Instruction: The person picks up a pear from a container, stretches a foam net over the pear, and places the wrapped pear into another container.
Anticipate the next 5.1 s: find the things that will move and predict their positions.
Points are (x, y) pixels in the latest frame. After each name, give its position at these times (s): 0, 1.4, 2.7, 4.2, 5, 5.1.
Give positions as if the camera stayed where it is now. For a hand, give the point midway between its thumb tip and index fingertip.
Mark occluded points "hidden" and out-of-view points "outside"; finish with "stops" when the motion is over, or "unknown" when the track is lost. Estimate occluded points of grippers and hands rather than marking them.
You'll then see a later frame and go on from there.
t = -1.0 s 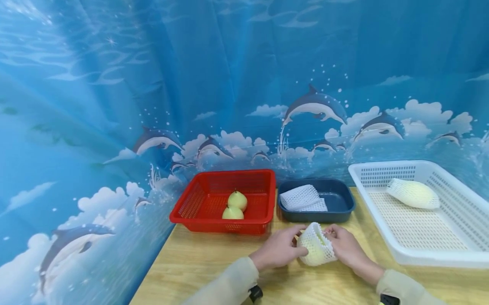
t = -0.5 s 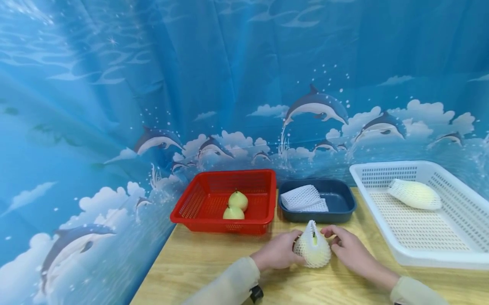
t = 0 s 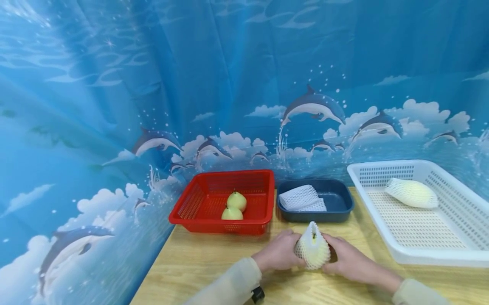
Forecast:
yellow pear in white foam net: (313, 248) (312, 236) (312, 235) (308, 236) (314, 234) (313, 233)
left hand: (306, 255) (315, 237) (312, 236) (309, 233) (313, 232) (314, 233)
right hand: (317, 250) (316, 242) (313, 238) (316, 230) stops

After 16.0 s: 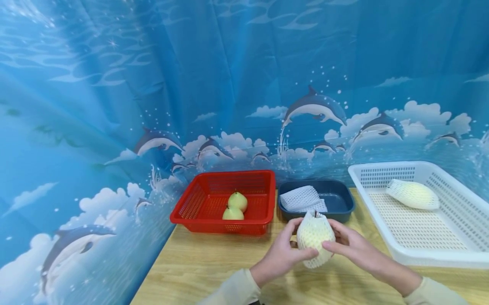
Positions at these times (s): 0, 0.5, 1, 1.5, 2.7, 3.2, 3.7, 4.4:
yellow pear in white foam net: (315, 238) (314, 236) (313, 239) (315, 240) (315, 240) (321, 239) (331, 227) (371, 185)
left hand: (313, 234) (319, 237) (315, 242) (317, 241) (318, 242) (319, 240) (324, 240) (357, 247)
right hand: (321, 229) (317, 232) (318, 234) (316, 237) (316, 234) (318, 235) (331, 222) (367, 178)

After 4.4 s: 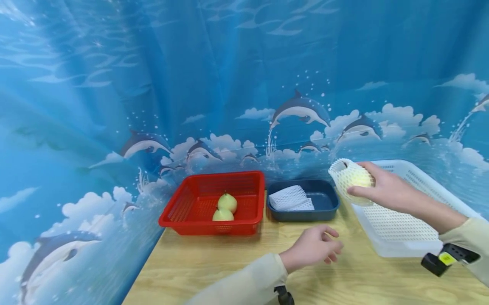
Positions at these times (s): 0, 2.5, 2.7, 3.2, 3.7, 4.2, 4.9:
yellow pear in white foam net: (353, 181) hidden (359, 192) stops
left hand: (342, 241) (378, 233) (378, 233) (378, 233) (379, 233) (372, 233) (344, 235)

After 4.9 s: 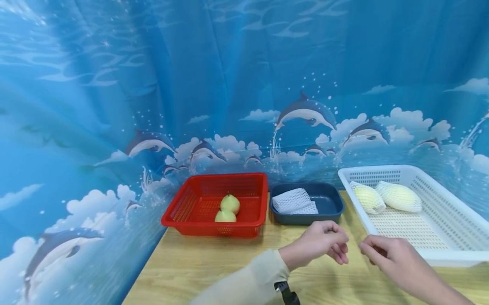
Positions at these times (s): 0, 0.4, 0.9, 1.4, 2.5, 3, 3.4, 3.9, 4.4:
left hand: (349, 240) (319, 241) (265, 226) (211, 212) (171, 219) (175, 218) stops
right hand: (361, 252) (353, 256) (344, 261) (338, 263) (338, 264) (330, 262) (309, 239) (280, 210) (256, 193)

